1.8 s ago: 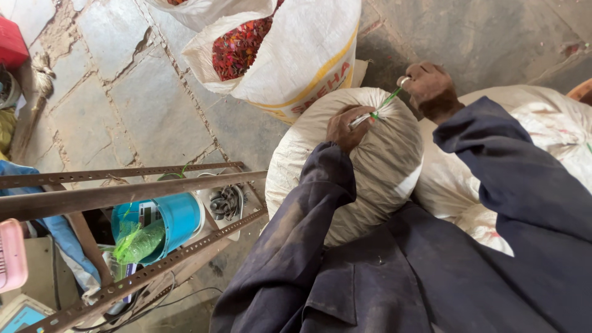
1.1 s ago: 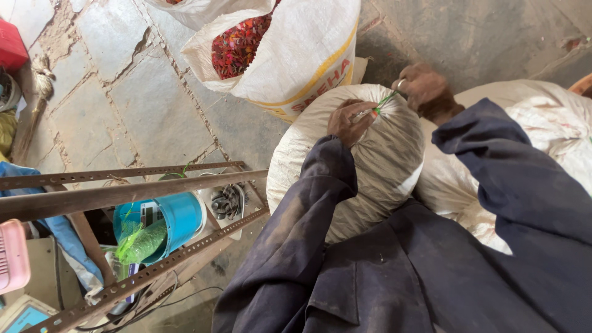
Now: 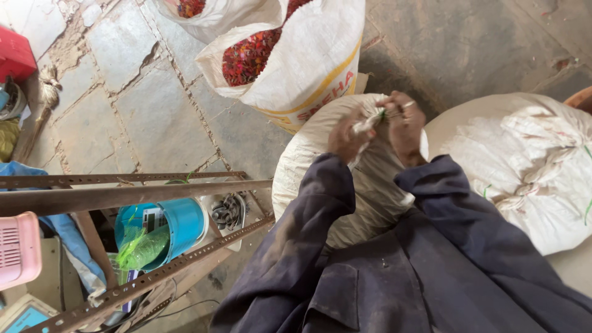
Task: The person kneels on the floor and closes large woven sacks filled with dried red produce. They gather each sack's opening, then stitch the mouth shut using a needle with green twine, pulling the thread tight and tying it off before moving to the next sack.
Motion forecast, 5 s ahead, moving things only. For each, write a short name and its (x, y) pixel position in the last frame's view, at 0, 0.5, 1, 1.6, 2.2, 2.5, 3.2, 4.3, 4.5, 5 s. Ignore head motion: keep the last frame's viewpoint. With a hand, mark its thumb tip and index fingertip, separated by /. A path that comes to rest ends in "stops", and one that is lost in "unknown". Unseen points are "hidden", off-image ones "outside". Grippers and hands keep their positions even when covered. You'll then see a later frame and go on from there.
stitched white woven sack: (359, 170) (385, 174) (403, 178) (417, 179) (394, 178) (338, 189) outside stops
short green twine: (383, 114) (411, 115) (442, 124) (452, 139) (463, 156) (453, 145) (453, 168) hidden hidden hidden
left hand: (372, 132)/(361, 108) (400, 117)/(400, 110) (425, 126)/(424, 117) (429, 133)/(438, 128) (353, 165)/(345, 146) (364, 186)/(345, 166) (288, 70)/(290, 63) outside outside outside
right hand: (389, 103)/(385, 100) (433, 93)/(436, 95) (455, 113)/(460, 123) (449, 152)/(439, 160) (469, 225)/(461, 218) (400, 182)/(396, 176) (392, 167)/(388, 159) (415, 123)/(418, 121) (358, 50)/(360, 49) outside

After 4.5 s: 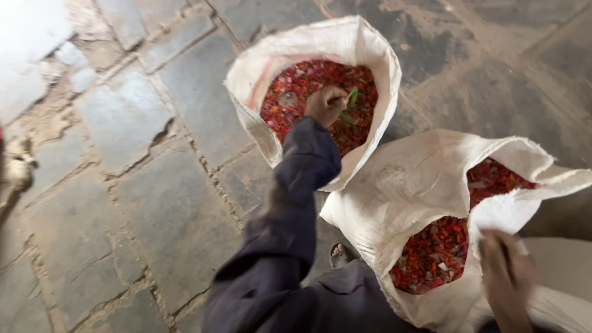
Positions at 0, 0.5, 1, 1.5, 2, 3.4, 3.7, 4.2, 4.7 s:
large metal needle: hidden hidden outside (529, 220) (559, 274) (501, 268) (497, 268) (491, 266) (484, 246)
long green twine: (350, 104) (355, 82) (452, 119) (389, 99) (463, 248) (422, 190) stops
left hand: (349, 95)/(348, 90) (323, 78)/(327, 71) (331, 81)/(335, 76) (378, 82)/(380, 75) (474, 219)/(487, 217) (445, 225)/(451, 221) (444, 225)/(450, 223) (435, 224)/(443, 221) (448, 223)/(454, 220)
right hand: (488, 242)/(482, 234) (398, 92)/(392, 102) (576, 159)/(554, 165) (530, 218)/(508, 204) (549, 273)/(534, 256) (486, 257)/(477, 241) (484, 258)/(476, 243) (477, 256)/(468, 242) (487, 247)/(471, 236)

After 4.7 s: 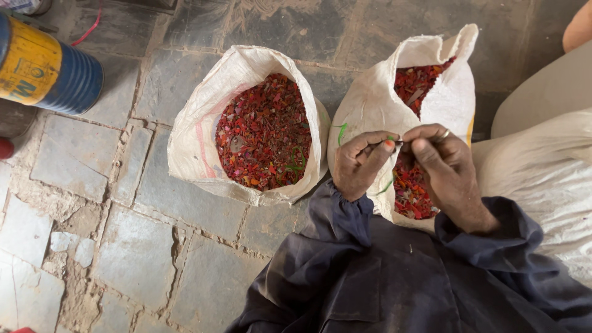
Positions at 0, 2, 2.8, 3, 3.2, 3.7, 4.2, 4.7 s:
white sack with yellow stripe: (407, 122) (407, 122) (403, 164) (406, 156) (408, 150) (403, 146) (391, 145) (380, 139)
long green twine: (343, 134) (505, 62) (473, 158) (484, 155) (481, 152) (471, 142) (437, 193) (383, 180)
left hand: (389, 144)/(396, 138) (326, 225)/(325, 213) (343, 129)/(341, 125) (348, 119)/(345, 116) (353, 107)/(349, 104) (340, 231)/(338, 207) (366, 242)/(358, 235) (355, 242)/(351, 233)
right hand: (422, 142)/(408, 142) (514, 57)/(510, 52) (451, 172)/(446, 174) (509, 136)/(502, 138) (463, 108)/(458, 112) (481, 178)/(477, 177) (409, 233)/(394, 221) (381, 223)/(358, 206)

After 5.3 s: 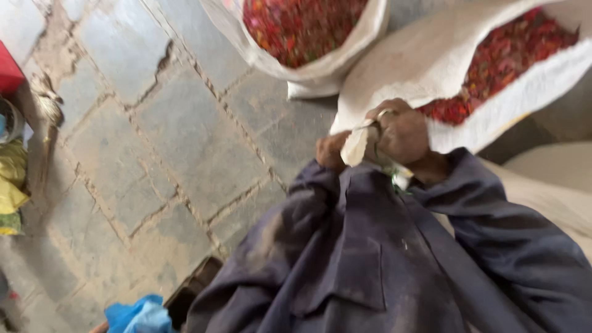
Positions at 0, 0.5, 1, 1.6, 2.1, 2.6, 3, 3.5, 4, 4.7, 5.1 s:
white sack with yellow stripe: (453, 83) (456, 97) (447, 89) (459, 86) (459, 79) (452, 73) (464, 84) (464, 84) (467, 109) (448, 98) (447, 99)
large metal needle: hidden (383, 172) (372, 149) (359, 122) (356, 110) (350, 33) (389, 124) (423, 200) hidden hidden hidden
long green twine: (398, 183) (383, 198) (370, 180) (384, 182) (376, 153) (366, 113) (406, 137) (349, 210) (341, 153) (354, 174) (354, 179)
left hand: (360, 150)/(355, 133) (350, 142)/(354, 133) (364, 160)/(364, 139) (376, 155)/(369, 124) (363, 147)/(370, 132) (343, 153)/(349, 128) (340, 136)/(345, 131) (315, 207)/(330, 199) (352, 168)/(351, 125) (352, 153)/(351, 135) (356, 144)/(351, 135)
right hand: (373, 125)/(370, 116) (391, 185)/(385, 176) (374, 158)/(370, 152) (374, 159)/(381, 137) (383, 110)/(381, 112) (354, 61)/(347, 71) (512, 91)/(496, 101) (405, 205)/(402, 205) (357, 184)/(348, 174) (362, 175)/(370, 169) (367, 189)/(364, 179)

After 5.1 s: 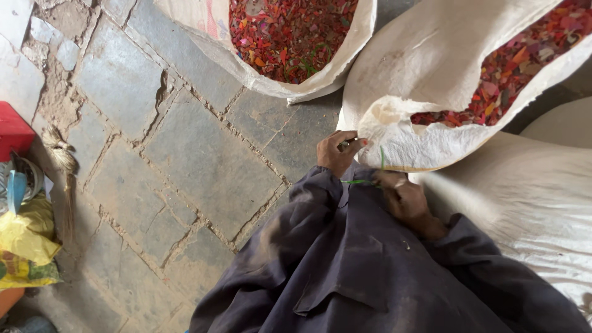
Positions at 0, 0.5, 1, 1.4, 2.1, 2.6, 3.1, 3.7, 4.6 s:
white sack with yellow stripe: (453, 83) (449, 73) (448, 64) (462, 65) (462, 65) (462, 65) (462, 65) (462, 65) (484, 42)
large metal needle: hidden (348, 169) (352, 184) (357, 136) (355, 129) (359, 129) (376, 143) (399, 160) (335, 93)
long green twine: (368, 178) (355, 159) (358, 152) (364, 169) (372, 168) (354, 143) (358, 159) (375, 164) (363, 114)
left hand: (364, 142)/(357, 134) (352, 149)/(359, 145) (352, 148)/(359, 145) (349, 140)/(356, 144) (351, 143)/(352, 138) (344, 135)/(349, 127) (340, 126)/(350, 130) (362, 124)/(360, 135) (405, 105)/(402, 91)
right hand: (384, 186)/(378, 177) (358, 167)/(360, 163) (359, 150)/(362, 146) (361, 144)/(364, 136) (358, 140)/(360, 134) (364, 137)/(365, 132) (373, 155)/(365, 152) (393, 172)/(388, 178) (346, 95)/(349, 92)

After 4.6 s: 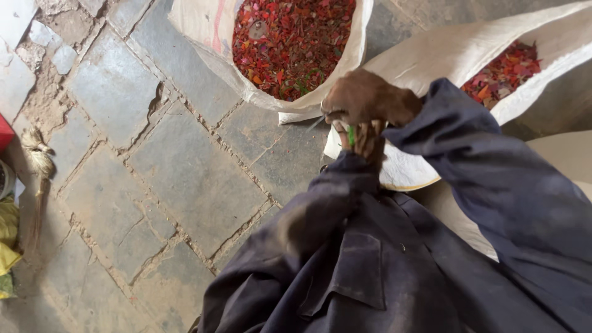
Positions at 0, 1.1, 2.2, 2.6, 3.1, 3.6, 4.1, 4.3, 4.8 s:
white sack with yellow stripe: (453, 83) (440, 119) (441, 110) (440, 107) (444, 106) (435, 115) (433, 117) (434, 114) (431, 107)
large metal needle: (326, 117) hidden hidden (407, 142) (414, 149) (387, 167) (367, 181) hidden hidden
long green twine: (351, 137) (368, 191) (392, 156) (384, 176) (386, 186) (388, 177) (377, 172) (382, 170) (366, 169)
left hand: (388, 131)/(385, 120) (342, 149)/(345, 138) (368, 164)/(371, 158) (351, 141)/(358, 144) (357, 167)/(345, 149) (365, 159)/(358, 163) (364, 160)/(359, 161) (366, 167)/(365, 163) (361, 165)/(357, 163)
right hand: (336, 119)/(338, 116) (368, 221)/(360, 214) (401, 151)/(409, 144) (402, 151)/(397, 169) (404, 161)/(399, 173) (409, 198)/(405, 190) (378, 191)/(373, 189) (370, 181)/(366, 182) (401, 151)/(396, 149)

